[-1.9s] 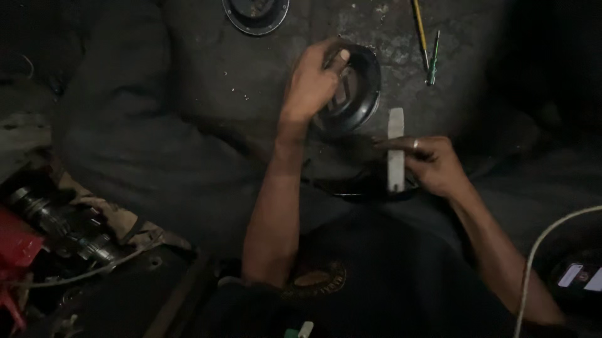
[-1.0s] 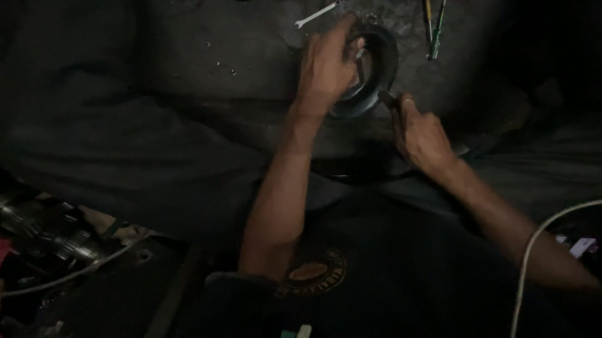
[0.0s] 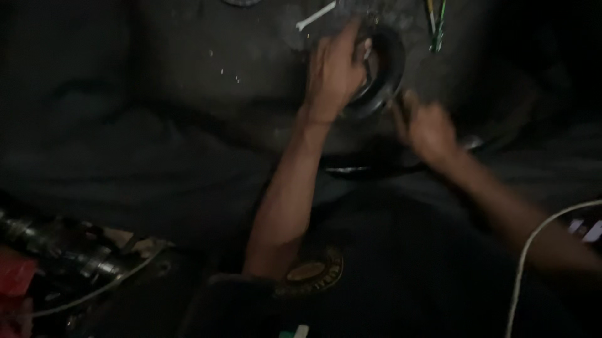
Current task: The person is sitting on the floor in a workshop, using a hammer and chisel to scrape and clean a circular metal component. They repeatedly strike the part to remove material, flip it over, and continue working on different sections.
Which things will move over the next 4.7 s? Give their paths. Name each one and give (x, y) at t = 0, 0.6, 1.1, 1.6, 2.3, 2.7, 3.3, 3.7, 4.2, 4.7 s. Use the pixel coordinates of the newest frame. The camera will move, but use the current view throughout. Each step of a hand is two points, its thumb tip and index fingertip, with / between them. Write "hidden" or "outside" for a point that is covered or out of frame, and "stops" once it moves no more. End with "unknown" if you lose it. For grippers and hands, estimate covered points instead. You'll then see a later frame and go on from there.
round black metal horn housing with coil: (368, 72) (366, 75) (363, 75) (363, 68) (362, 74) (363, 72) (366, 77) (364, 85) (368, 79) (373, 69)
flat metal scraper blade: (397, 102) (396, 100) (405, 89) (394, 100) (389, 105) (391, 104) (397, 108) (397, 106) (389, 125) (404, 95)
left hand: (362, 46)/(355, 27) (364, 47)/(358, 24) (366, 47)/(353, 24) (359, 35)/(352, 10) (360, 48)/(350, 28) (359, 41)/(341, 23) (355, 48)/(335, 32) (357, 45)/(340, 33) (358, 49)/(340, 33) (358, 57)/(341, 40)
right hand: (395, 104)/(411, 104) (392, 108)/(407, 98) (404, 91)/(410, 92) (407, 110)/(400, 82) (386, 100)/(396, 104) (386, 100)/(397, 102) (394, 100)/(404, 100) (393, 102)/(403, 102) (390, 111)/(395, 115) (401, 101)/(402, 101)

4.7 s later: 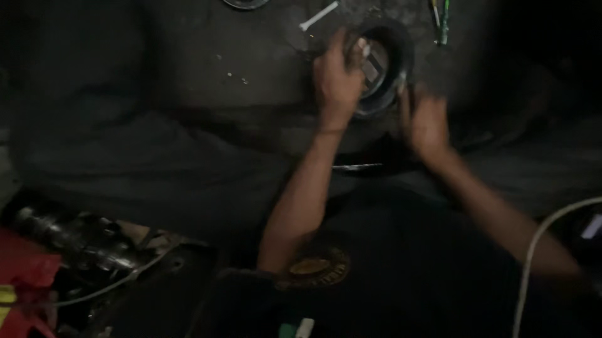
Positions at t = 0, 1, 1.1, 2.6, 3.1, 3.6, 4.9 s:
round black metal horn housing with coil: (374, 69) (370, 87) (363, 79) (377, 71) (367, 70) (370, 85) (371, 79)
flat metal scraper blade: (408, 92) (387, 131) (397, 90) (401, 101) (399, 94) (387, 129) (404, 115)
left hand: (358, 57)/(342, 41) (356, 51)/(340, 39) (350, 60)/(334, 49) (351, 63)/(336, 50) (352, 63)/(341, 54) (353, 60)/(339, 48) (347, 60)/(333, 51)
right hand: (404, 98)/(406, 98) (384, 116)/(391, 120) (393, 104)/(398, 117) (394, 104)/(394, 112) (391, 108)/(391, 119) (381, 124)/(391, 121) (402, 116)/(393, 126)

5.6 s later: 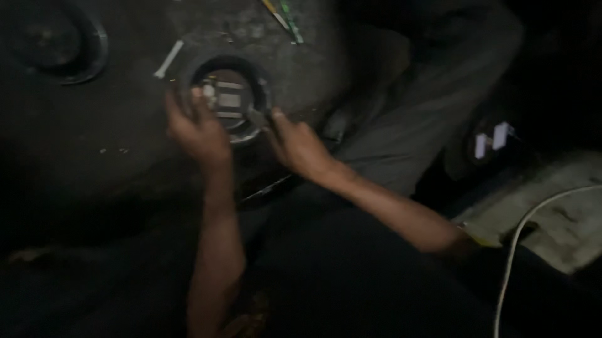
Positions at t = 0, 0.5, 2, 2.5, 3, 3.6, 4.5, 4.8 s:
round black metal horn housing with coil: (227, 98) (232, 104) (250, 84) (245, 90) (246, 89) (244, 86) (242, 76) (243, 77)
flat metal scraper blade: (262, 122) (276, 145) (286, 124) (280, 110) (281, 131) (278, 127) (289, 88) (292, 84)
left hand: (200, 90)/(186, 84) (201, 86)/(179, 80) (217, 81)/(199, 72) (215, 83)/(205, 75) (206, 72)/(185, 65) (214, 77)/(196, 69) (210, 76)/(196, 66) (211, 71)/(191, 59)
right hand: (276, 136)/(277, 119) (273, 140)/(280, 132) (284, 133)/(293, 128) (279, 128)/(291, 124) (273, 127)/(285, 129) (276, 130)/(286, 128) (291, 112)/(296, 118) (293, 107)/(301, 119)

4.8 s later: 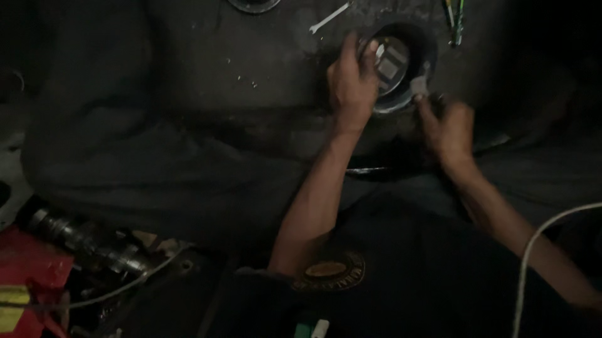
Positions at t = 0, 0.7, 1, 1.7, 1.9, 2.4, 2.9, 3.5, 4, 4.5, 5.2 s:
round black metal horn housing with coil: (395, 67) (394, 67) (393, 68) (393, 66) (389, 72) (392, 73) (391, 67) (387, 66) (374, 77) (348, 37) (339, 49)
flat metal scraper blade: (422, 93) (414, 114) (418, 92) (417, 105) (416, 104) (402, 128) (421, 83) (439, 92) (393, 121) (383, 89) (390, 42)
left hand: (374, 50)/(356, 36) (377, 45)/(362, 27) (380, 48)/(367, 25) (381, 44)/(368, 22) (380, 44)/(368, 23) (384, 36)/(372, 13) (381, 42)/(369, 22) (381, 35)/(366, 12) (377, 41)/(359, 27) outside (329, 16)/(326, 2)
right hand: (413, 114)/(413, 129) (404, 113)/(412, 120) (414, 112)/(417, 105) (406, 112)/(413, 113) (410, 110)/(417, 113) (404, 115)/(413, 118) (407, 105)/(413, 112) (431, 98)/(425, 107) (407, 101)/(392, 95) (390, 76)/(373, 81) (400, 27)/(389, 28)

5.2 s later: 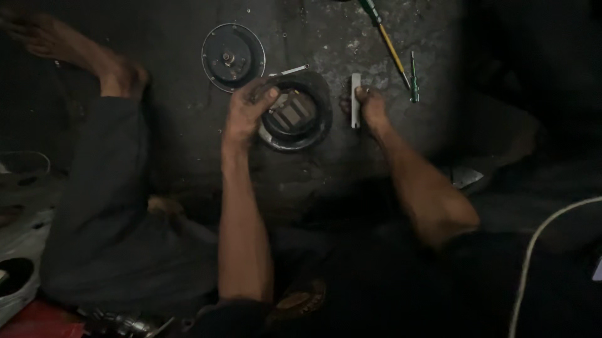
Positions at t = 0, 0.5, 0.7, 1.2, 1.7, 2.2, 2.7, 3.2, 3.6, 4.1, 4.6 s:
round black metal horn housing with coil: (293, 112) (294, 112) (294, 113) (294, 111) (292, 112) (317, 105) (337, 98) (345, 96) (343, 99) (353, 84) (347, 92)
flat metal scraper blade: (356, 100) (353, 92) (364, 86) (378, 83) (362, 76) (375, 91) (393, 137) (376, 139) (380, 128) (381, 120) (383, 122)
left hand: (278, 89)/(279, 80) (279, 91)/(280, 81) (278, 88)/(281, 80) (279, 84)/(279, 79) (278, 83)/(278, 80) (322, 78)/(320, 65) (343, 71)/(339, 49) (346, 64)/(336, 41) (345, 63)/(337, 42) (351, 61)/(344, 40) (351, 59)/(342, 38)
right hand: (361, 89)/(353, 90) (360, 82)/(350, 84) (376, 72)/(362, 70) (384, 70)/(377, 71) (367, 63)/(358, 65) (375, 91)/(381, 86) (388, 148)/(387, 114) (383, 135)/(390, 126) (378, 138)/(385, 130) (385, 120)/(389, 117) (381, 133)/(389, 129)

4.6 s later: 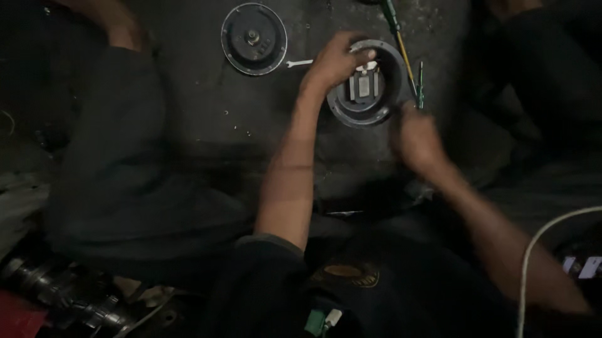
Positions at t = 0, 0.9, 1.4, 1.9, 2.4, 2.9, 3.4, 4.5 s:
round black metal horn housing with coil: (366, 84) (369, 88) (371, 76) (369, 84) (379, 70) (375, 74) (378, 74) (383, 59)
flat metal scraper blade: (397, 116) (393, 136) (411, 106) (394, 129) (416, 97) (407, 106) (397, 123) (414, 87)
left hand: (378, 51)/(369, 31) (376, 51)/(367, 29) (373, 54)/(367, 34) (372, 50)/(362, 33) (370, 50)/(357, 34) (366, 48)/(350, 36) (365, 41)/(352, 30) (362, 48)/(355, 32)
right hand: (395, 127)/(401, 124) (395, 124)/(400, 121) (406, 114)/(412, 117) (395, 115)/(401, 116) (404, 107)/(409, 111) (400, 111)/(405, 117) (402, 99)/(406, 101) (400, 106)/(402, 110)

